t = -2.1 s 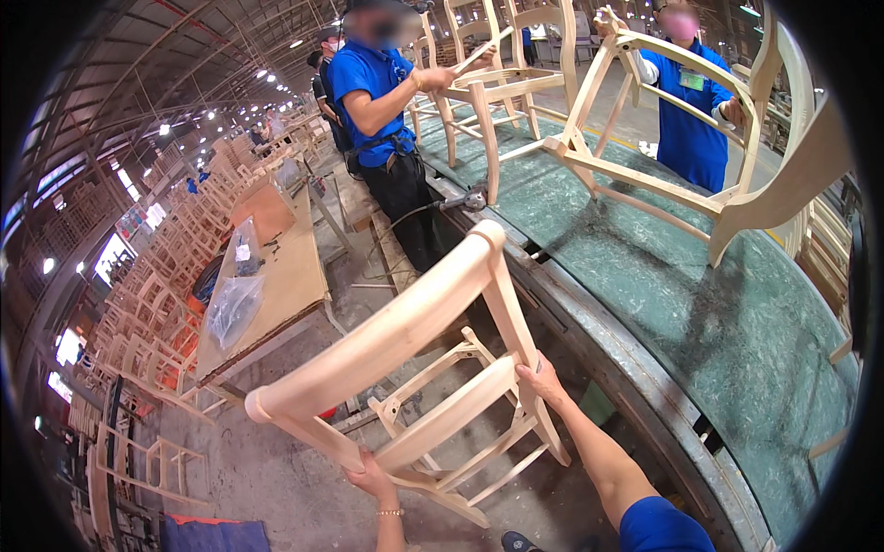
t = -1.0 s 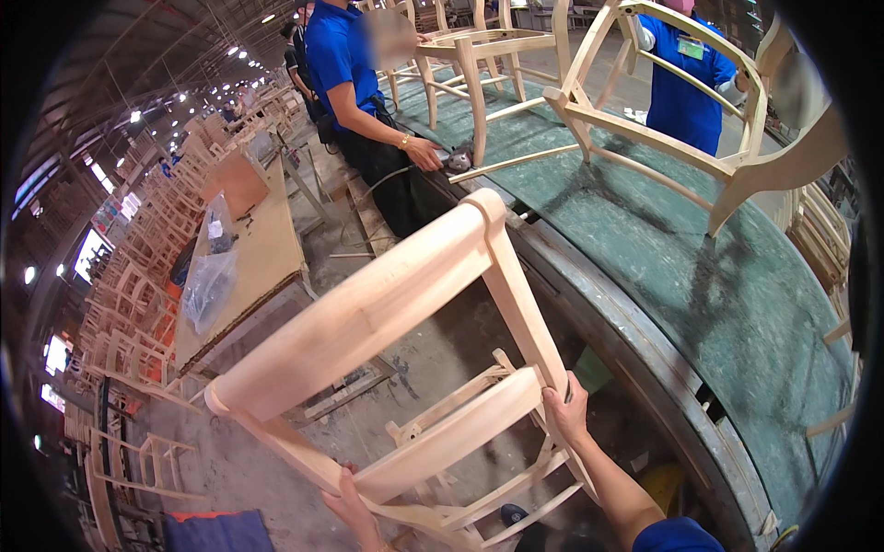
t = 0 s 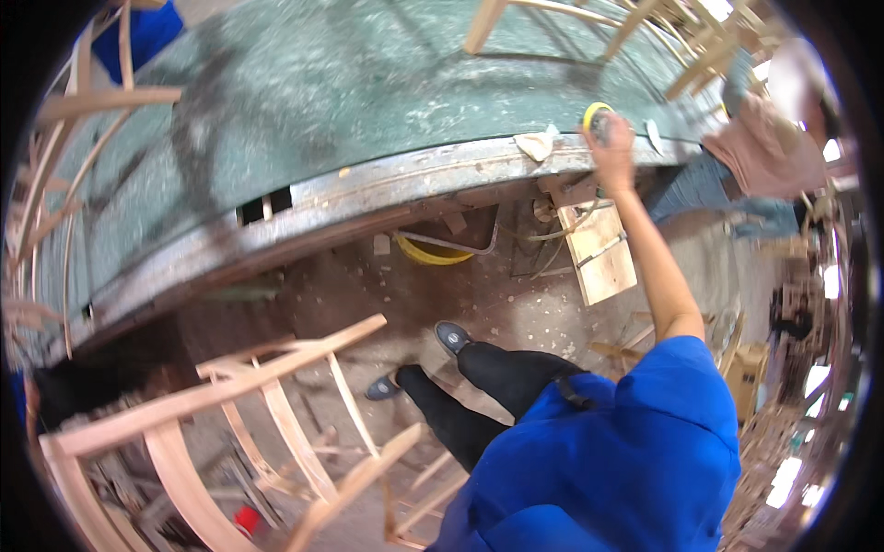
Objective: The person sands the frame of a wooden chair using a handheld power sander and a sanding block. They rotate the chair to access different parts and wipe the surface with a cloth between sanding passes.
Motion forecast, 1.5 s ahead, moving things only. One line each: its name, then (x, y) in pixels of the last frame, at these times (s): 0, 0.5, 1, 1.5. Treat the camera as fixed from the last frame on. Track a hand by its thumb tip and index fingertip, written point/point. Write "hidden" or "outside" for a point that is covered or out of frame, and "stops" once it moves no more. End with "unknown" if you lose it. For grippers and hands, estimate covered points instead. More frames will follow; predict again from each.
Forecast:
wooden chair frame: (242, 448) (280, 456) (287, 463) (264, 463)
power sander with yellow pad: (599, 124) (593, 138) (593, 152) (278, 534)
left hand: (204, 523)/(202, 522) outside outside outside
right hand: (574, 131)/(595, 116) (592, 129)/(609, 116) (605, 160)/(607, 140) (316, 435)/(281, 455)

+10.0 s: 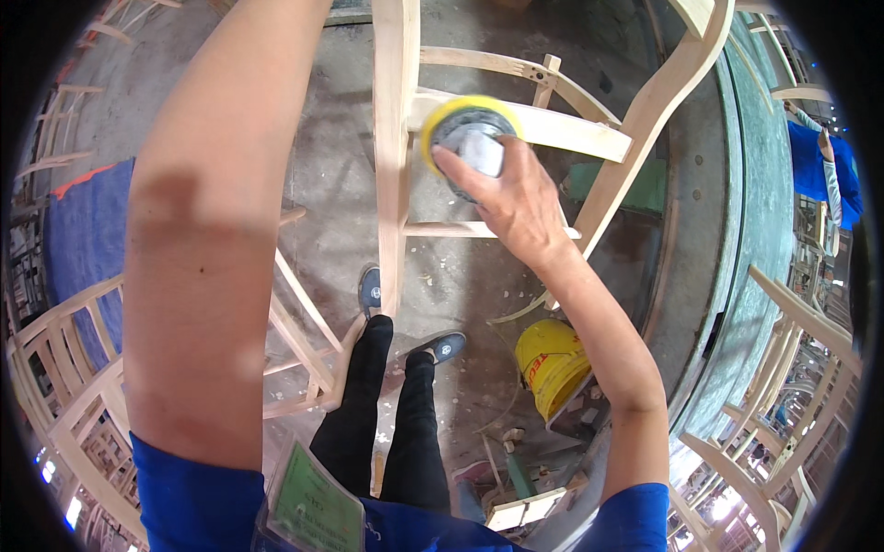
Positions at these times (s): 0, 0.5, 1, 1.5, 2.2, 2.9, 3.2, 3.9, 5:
wooden chair frame: (525, 117) (524, 119) (533, 118) (488, 117) (483, 184) (374, 178) (329, 217) (359, 275) (351, 306)
power sander with yellow pad: (472, 145) (469, 132) (492, 125) (556, 320) (602, 368) (548, 333) (554, 319) (510, 318) (387, 299)
right hand: (492, 178)/(439, 153) (493, 165)/(439, 138) (497, 175)/(474, 119) (551, 335)/(598, 297) (595, 381)/(638, 360) (546, 347)/(588, 316) (554, 337)/(591, 304) (513, 337)/(541, 291) (407, 321)/(372, 291)

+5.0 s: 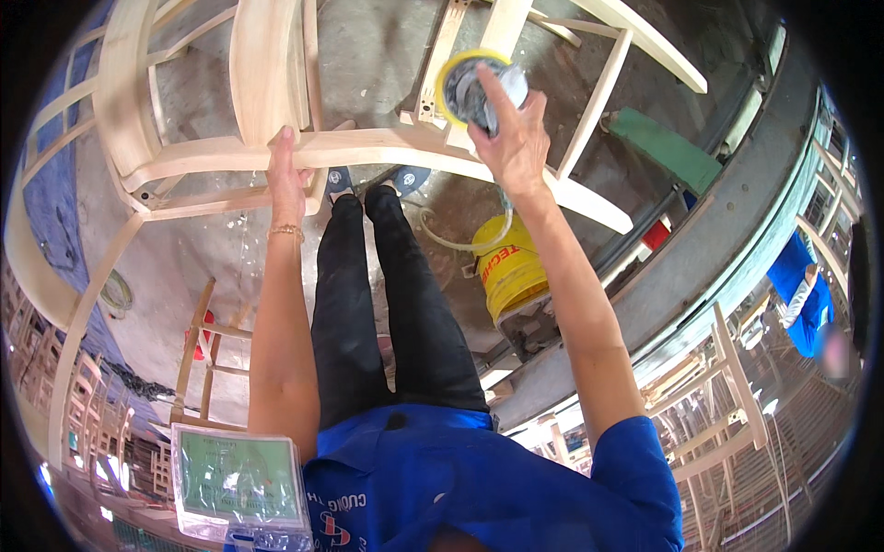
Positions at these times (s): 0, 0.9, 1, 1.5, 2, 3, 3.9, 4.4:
wooden chair frame: (387, 90) (387, 103) (388, 102) (387, 105) (389, 104) hidden (392, 108) (390, 108)
power sander with yellow pad: (481, 94) (486, 112) (494, 97) (487, 110) (505, 92) (487, 118) (519, 72) (482, 116)
right hand: (477, 132)/(481, 72) (483, 133)/(501, 84) (485, 126)/(506, 78) (480, 133)/(499, 86) (487, 117)/(515, 75) (474, 150)/(493, 101) (515, 90)/(538, 45) (476, 140)/(489, 93)

